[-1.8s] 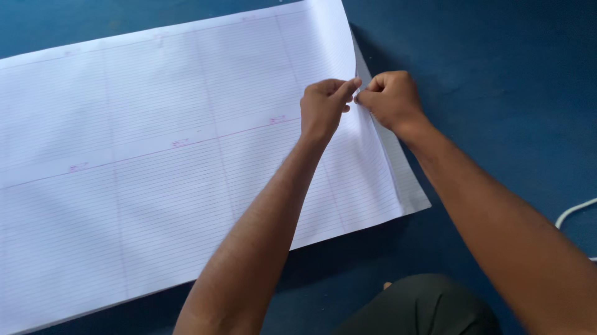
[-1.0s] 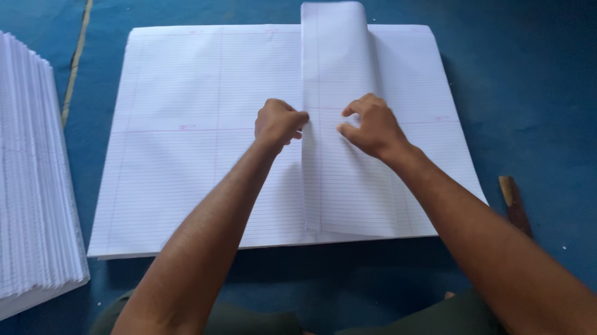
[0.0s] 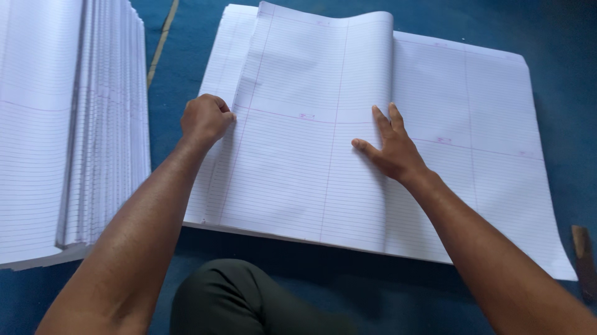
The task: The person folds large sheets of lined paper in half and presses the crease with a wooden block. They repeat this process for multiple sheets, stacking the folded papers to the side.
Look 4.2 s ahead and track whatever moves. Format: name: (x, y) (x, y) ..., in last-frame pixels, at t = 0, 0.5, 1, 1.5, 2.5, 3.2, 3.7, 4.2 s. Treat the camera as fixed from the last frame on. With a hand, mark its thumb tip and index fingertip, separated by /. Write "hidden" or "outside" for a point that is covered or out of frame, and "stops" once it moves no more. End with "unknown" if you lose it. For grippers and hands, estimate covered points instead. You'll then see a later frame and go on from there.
large lined paper sheets (thin sheaf): (306, 126) (293, 121) (295, 122) (294, 123) (292, 123) (278, 122) (261, 122) (247, 117)
left hand: (233, 116)/(227, 116) (213, 113)/(209, 113) (212, 112)/(208, 112) (210, 115)/(206, 120) (213, 115)/(213, 113) (342, 143)/(331, 127) (318, 153)/(317, 126) (296, 154)/(300, 113)
right hand: (353, 144)/(378, 109) (348, 144)/(374, 110) (351, 143)/(374, 109) (366, 130)/(384, 104) (356, 139)/(369, 111) (340, 140)/(354, 116) (318, 140)/(336, 117) (373, 160)/(385, 137)

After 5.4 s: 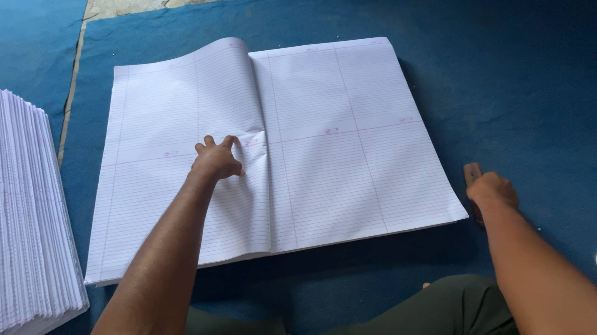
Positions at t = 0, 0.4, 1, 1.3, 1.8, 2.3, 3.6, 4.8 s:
large lined paper sheets (thin sheaf): (187, 155) (190, 154) (200, 154) (203, 156) (207, 162) (208, 176) (215, 192) (210, 164)
dark brown wooden block: (476, 191) (460, 142) (320, 150) (283, 165) (282, 148) (279, 114) (286, 72) (284, 138)
left hand: (241, 174)/(235, 140) (245, 174)/(239, 139) (256, 175)/(250, 138) (264, 178)/(253, 137) (269, 187)/(255, 144) (273, 205)/(258, 158) (269, 215)/(268, 170) (263, 195)/(251, 150)
right hand: (472, 187)/(485, 188) (455, 147)/(463, 140) (333, 148)/(318, 134) (298, 167)/(281, 153) (301, 149)/(286, 135) (300, 116)/(285, 101) (302, 77)/(298, 56) (298, 140)/(285, 125)

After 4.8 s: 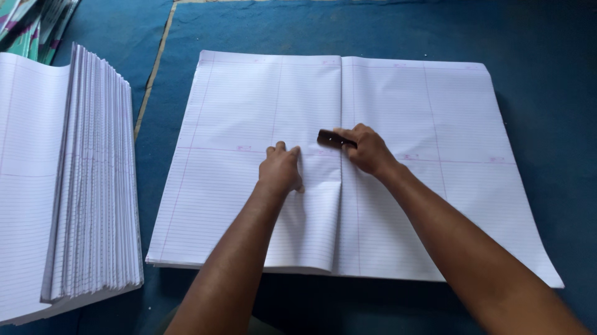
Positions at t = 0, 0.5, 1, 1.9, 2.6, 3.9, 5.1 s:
large lined paper sheets (thin sheaf): (257, 154) (259, 145) (259, 142) (254, 141) (259, 142) (298, 144) (308, 145)
dark brown wooden block: (343, 142) (348, 194) (351, 237) (407, 173) (445, 186) stops
left hand: (301, 193)/(296, 148) (304, 182)/(282, 157) (303, 177)/(282, 153) (298, 178)/(277, 152) (302, 179)/(281, 154) (251, 152)/(246, 141) (249, 154)/(247, 150)
right hand: (346, 146)/(335, 129) (348, 193)/(330, 179) (353, 233)/(333, 223) (398, 173)/(399, 153) (372, 158)/(377, 155) (368, 130)/(365, 141) (341, 157)/(344, 138)

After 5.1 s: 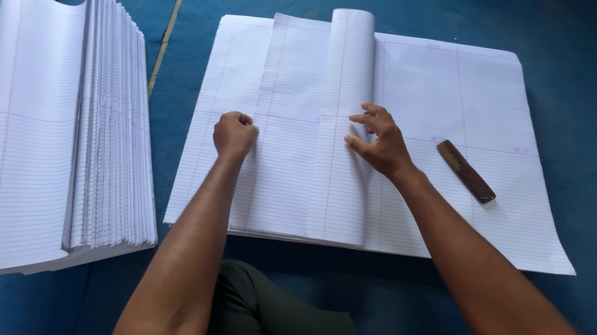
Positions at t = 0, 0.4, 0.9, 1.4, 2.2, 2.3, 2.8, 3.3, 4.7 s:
left hand: (252, 130)/(250, 125) (258, 132)/(258, 125) (279, 133)/(264, 127) (283, 134)/(267, 127) (272, 133)/(267, 128) (273, 132)/(268, 128) (271, 134)/(268, 128) (271, 134)/(270, 129) (270, 126)/(261, 127)
right hand: (348, 141)/(352, 122) (333, 148)/(355, 111) (304, 150)/(327, 116) (327, 129)/(341, 105) (327, 123)/(343, 100) (335, 121)/(349, 100) (326, 127)/(345, 100) stops

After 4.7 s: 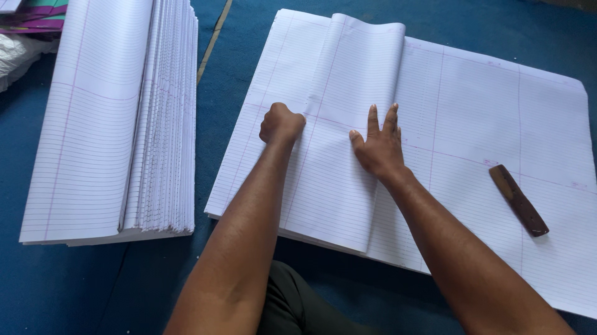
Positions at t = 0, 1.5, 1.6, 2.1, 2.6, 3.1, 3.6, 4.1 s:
large lined paper sheets (thin sheaf): (341, 128) (330, 130) (329, 129) (318, 122) (308, 119) (305, 118) (311, 125) (313, 133)
dark brown wooden block: (519, 200) (519, 200) (519, 200) (519, 200) (493, 190) (462, 169) (384, 146) (370, 144)
left hand: (300, 121)/(291, 121) (327, 166)/(317, 107) (327, 165)/(316, 108) (318, 157)/(306, 104) (309, 154)/(298, 103) (307, 155)/(299, 102) (309, 159)/(326, 105) (310, 169)/(318, 104)
right hand: (352, 131)/(378, 106) (336, 139)/(355, 117) (344, 136)/(360, 115) (434, 157)/(460, 138) (457, 193)/(478, 171) (419, 173)/(427, 170) (355, 154)/(341, 131) (350, 158)/(339, 135)

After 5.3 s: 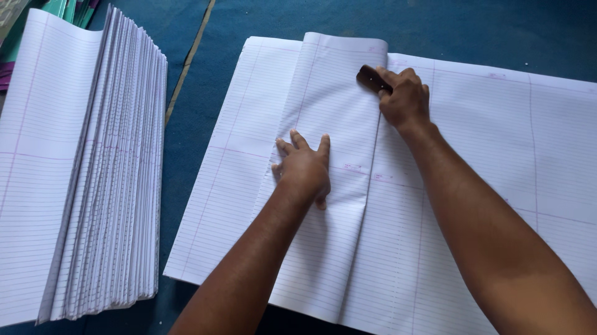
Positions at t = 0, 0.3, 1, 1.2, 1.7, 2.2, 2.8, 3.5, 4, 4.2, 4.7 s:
large lined paper sheets (thin sheaf): (326, 167) (326, 170) (331, 175) (329, 172) (328, 157) (325, 143) (328, 131) (330, 126) (328, 122) (329, 119) (320, 119)
dark brown wooden block: (382, 87) (389, 74) (402, 64) (396, 73) (380, 109) (371, 141) (372, 170) (370, 211) (366, 230) (365, 236) (385, 203)
left hand: (322, 206)/(327, 134) (323, 210)/(328, 138) (325, 216)/(332, 142) (325, 211)/(331, 140) (326, 197)/(316, 130) (310, 183)/(311, 127) (315, 167)/(305, 125) (319, 160)/(306, 122) (318, 155)/(304, 128) (318, 150)/(303, 121) (306, 148)/(293, 122)
right hand: (382, 93)/(379, 68) (389, 81)/(392, 54) (399, 69)/(411, 47) (394, 80)/(399, 56) (375, 114)/(371, 95) (366, 146)/(358, 126) (371, 173)/(360, 152) (370, 210)/(353, 190) (367, 226)/(348, 209) (368, 230)/(348, 217) (385, 203)/(372, 183)

